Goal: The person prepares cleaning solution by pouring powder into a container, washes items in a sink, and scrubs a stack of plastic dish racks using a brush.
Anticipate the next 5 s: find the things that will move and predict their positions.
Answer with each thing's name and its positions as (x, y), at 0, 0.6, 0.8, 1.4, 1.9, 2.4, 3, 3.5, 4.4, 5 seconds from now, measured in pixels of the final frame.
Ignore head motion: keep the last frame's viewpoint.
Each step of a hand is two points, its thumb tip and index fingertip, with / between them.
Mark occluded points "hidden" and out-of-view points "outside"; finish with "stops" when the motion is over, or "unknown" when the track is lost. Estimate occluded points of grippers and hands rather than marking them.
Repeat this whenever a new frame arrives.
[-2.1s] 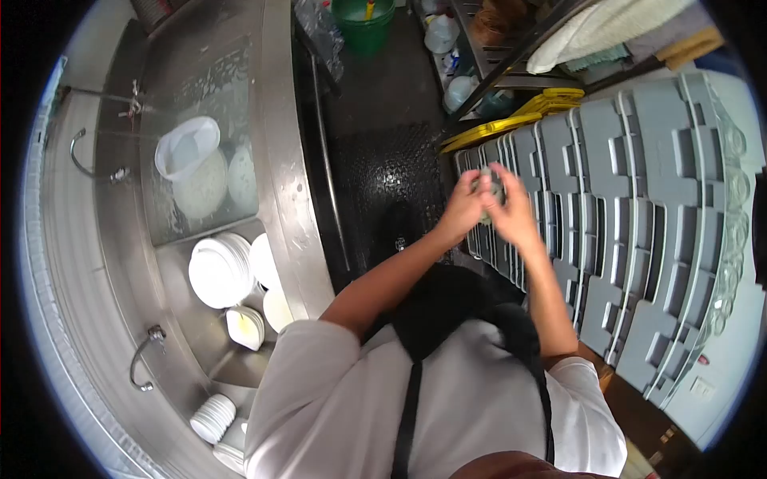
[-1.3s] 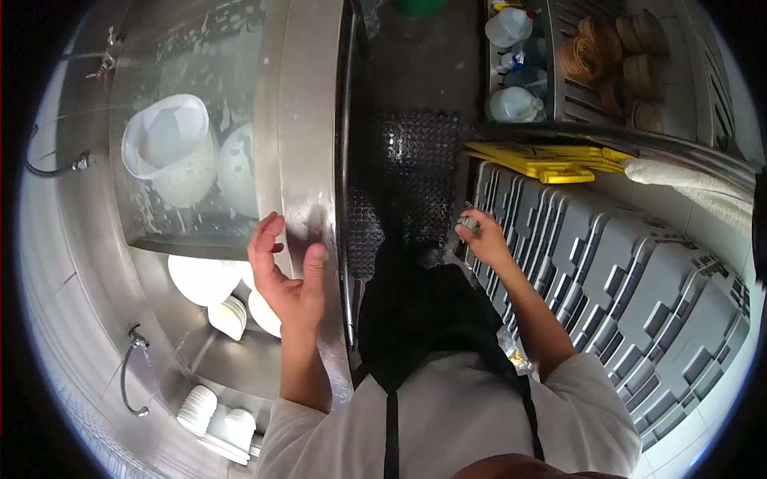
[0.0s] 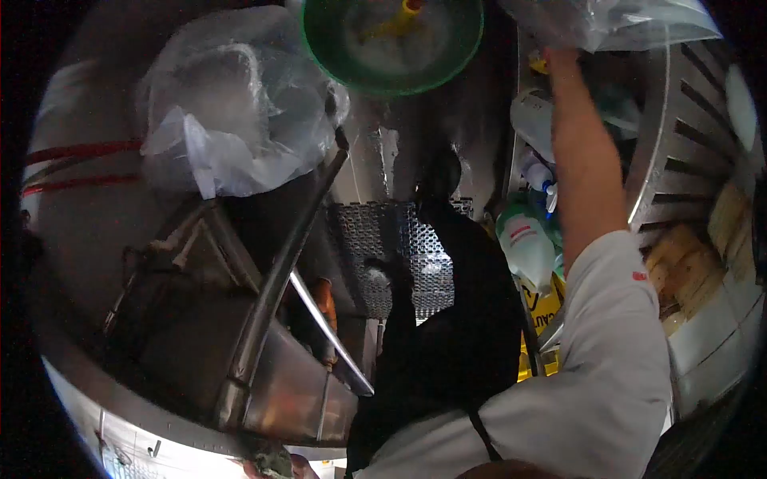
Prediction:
green cleaning cloth: (273, 462) (422, 216) (431, 244) (393, 288) (412, 323) (421, 435) outside (350, 457) hidden hidden
translucent round container with green-handled scraper: hidden (473, 149) (449, 178) (373, 227) (387, 254) (411, 425) outside (322, 459) (282, 457) (275, 461)
yellow scrub brush: (538, 63) (538, 63) (538, 63) (544, 52) (518, 64) (551, 277) outside outside (291, 470) (285, 463)
left hand: (276, 456)/(236, 454) (441, 232)/(410, 209) (448, 212)/(429, 195) (381, 264)/(380, 253) (397, 302)/(386, 281) (387, 474)/(376, 448) outside (339, 475)/(338, 471) (300, 463)/(293, 466) (296, 464)/(287, 472)
right hand: (565, 16)/(547, 9) (480, 195)/(474, 183) (472, 229)/(466, 216) (528, 49)/(535, 44) (508, 54)/(531, 61) (543, 296)/(541, 261) outside outside (300, 469)/(283, 472) (293, 463)/(277, 467)

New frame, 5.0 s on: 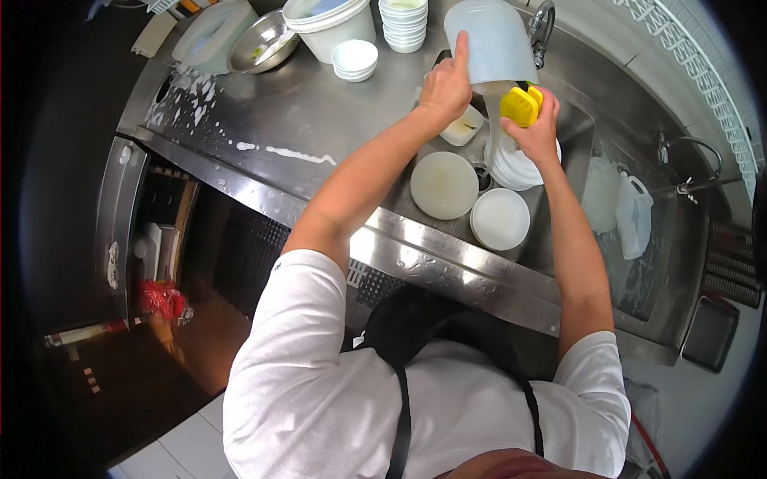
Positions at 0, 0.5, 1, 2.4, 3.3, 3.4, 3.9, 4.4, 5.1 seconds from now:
green cleaning cloth: hidden hidden (358, 158) (336, 184) stops
translucent round container with green-handled scraper: (491, 48) (447, 57) (335, 117) (302, 119) stops
yellow scrub brush: (521, 105) (499, 110) (449, 88) (373, 112) stops
cut-open white plastic jug: (634, 216) (634, 216) (634, 216) (635, 206) (605, 200) (605, 198) (607, 170) (295, 137) (175, 146)
left hand: (459, 80)/(456, 35) (431, 100)/(410, 62) (335, 144)/(350, 140) (279, 239)/(264, 232) (333, 251)/(310, 238) (324, 236)/(298, 222) (304, 121)/(298, 109) (301, 121)/(307, 119) (296, 107)/(291, 102)
right hand: (506, 119)/(535, 88) (488, 128)/(506, 85) (443, 60)/(441, 57) (639, 217)/(647, 201) (604, 234)/(609, 232) (619, 229)/(613, 227) (642, 215)/(634, 208) (399, 73)/(413, 99) (307, 40)/(356, 49)

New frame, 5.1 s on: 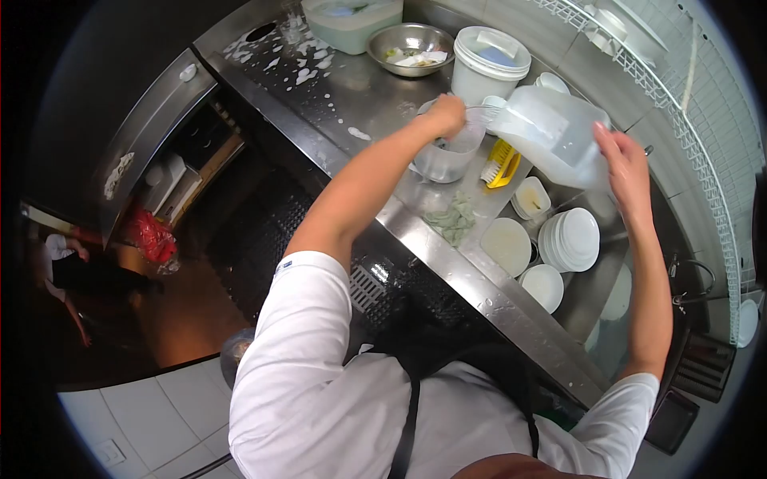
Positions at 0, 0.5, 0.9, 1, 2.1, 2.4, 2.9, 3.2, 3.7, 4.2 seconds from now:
cut-open white plastic jug: (551, 134) (638, 344) (637, 364) stops
clear plastic bag of white powder: hidden hidden hidden hidden (394, 156) (394, 156) (384, 169) (350, 224) (335, 289) (345, 293)
left hand: (456, 131)/(450, 123) (326, 235)/(314, 221) (354, 316)/(336, 305) (368, 311)/(349, 298) (399, 206)/(394, 204) (399, 155)/(390, 148) (395, 155)/(399, 157) (349, 211)/(352, 215) (313, 295)/(319, 296) (310, 314)/(320, 316)
right hand: (599, 130)/(597, 146) (653, 342)/(656, 351) (523, 258)/(529, 236) (492, 249)/(496, 227) (417, 253)/(425, 215) (454, 263)/(469, 227) (421, 260)/(430, 219) (399, 241)/(399, 208) (407, 248)/(406, 218) (439, 280)/(442, 260)

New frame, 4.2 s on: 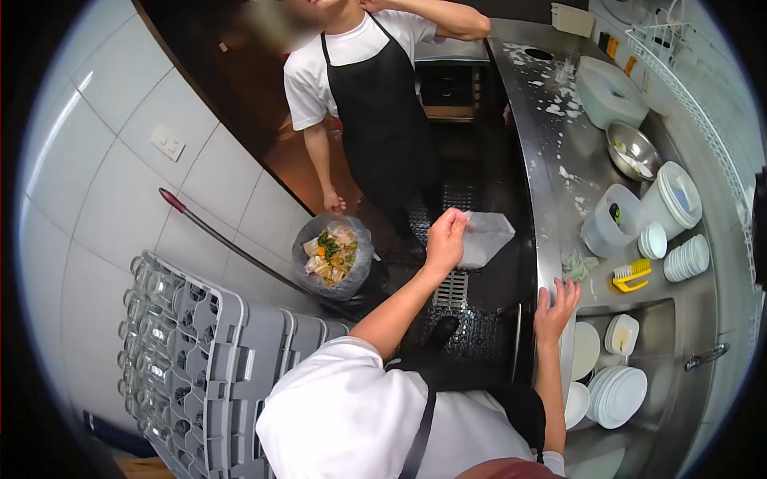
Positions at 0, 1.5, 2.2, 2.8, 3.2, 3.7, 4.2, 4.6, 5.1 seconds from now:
clear plastic bag of white powder: (483, 239) (652, 255) (656, 245) (656, 240) (662, 237) (644, 245) (633, 242) (649, 237) (657, 228)
left hand: (463, 216)/(465, 226) (659, 184)/(664, 193) (642, 192)/(643, 193) (632, 203)/(631, 202) (643, 201)/(639, 202) (629, 202)/(633, 201) (639, 197)/(635, 199) (640, 193)/(639, 196) (656, 197)/(657, 209)
right hand: (544, 290)/(557, 280) (662, 269)/(651, 262) (669, 234)/(659, 233) (671, 225)/(658, 222) (673, 230)/(661, 229) (653, 246)/(641, 244) (622, 225)/(632, 224) (655, 216)/(653, 227) (666, 205)/(664, 218)

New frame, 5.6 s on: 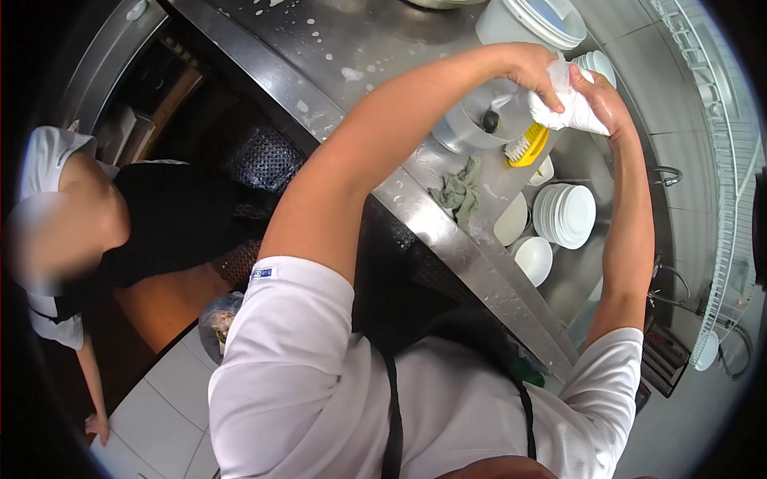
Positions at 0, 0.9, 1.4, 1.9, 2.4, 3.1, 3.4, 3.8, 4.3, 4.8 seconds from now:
clear plastic bag of white powder: (566, 105) (565, 97) (564, 97) (554, 105) (544, 104) (557, 144) (558, 171) (532, 213) (310, 273) (315, 190)
left hand: (559, 117)/(555, 95) (550, 116)/(548, 83) (550, 114)/(547, 86) (541, 119)/(545, 91) (519, 88)/(522, 64) (605, 123)/(597, 115) (608, 145)/(599, 134) (603, 219)/(586, 197) (292, 237)/(290, 241) (313, 189)/(315, 192)
right hand: (570, 63)/(560, 78) (565, 66)/(565, 75) (566, 68)/(566, 78) (559, 81)/(558, 89) (554, 95)/(548, 96) (532, 147)/(522, 139) (556, 176)/(532, 161) (547, 210)/(512, 194) (523, 212)/(504, 199) (547, 227)/(530, 217)

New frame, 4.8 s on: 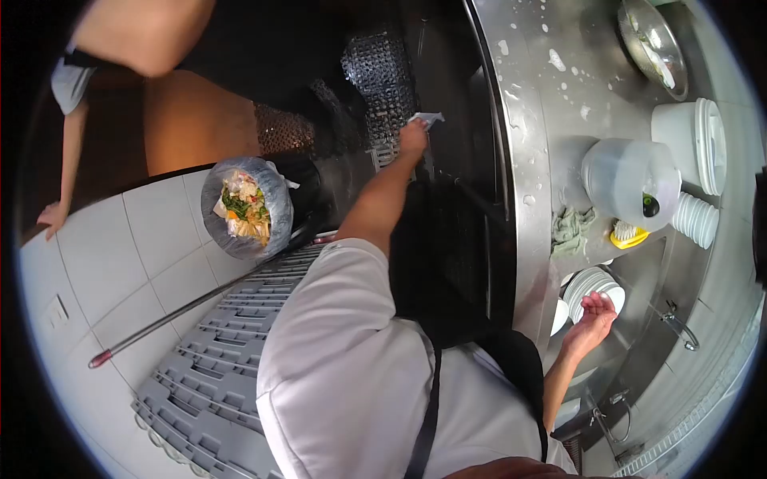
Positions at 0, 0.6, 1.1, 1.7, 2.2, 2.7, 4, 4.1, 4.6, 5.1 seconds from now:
yellow scrub brush: (629, 235) (629, 235) (629, 235) (629, 235) (629, 235) (629, 235) (629, 235) (642, 230) (599, 308) (573, 362)
clear plastic bag of white powder: (423, 123) (449, 142) (493, 125) hidden hidden hidden hidden hidden hidden hidden
chrome faucet handle: (669, 311) (669, 311) (669, 311) (669, 311) (668, 319) (663, 323) (670, 337) stops
left hand: (423, 121)/(422, 125) (466, 132)/(466, 138) (507, 130)/(508, 132) (414, 149)/(398, 138) (637, 320)/(635, 316) (630, 277)/(634, 279) (642, 286)/(661, 274) (637, 270)/(661, 256) (589, 337)/(597, 328) (580, 381)/(593, 371)
right hand: (615, 314)/(604, 295) (612, 268)/(609, 253) (611, 319)/(615, 305) (664, 315)/(677, 323) (672, 319)/(671, 319) (642, 300)/(642, 297) (660, 326)/(667, 323) (649, 337)/(656, 331) (574, 386)/(582, 376) (570, 382)/(577, 378)

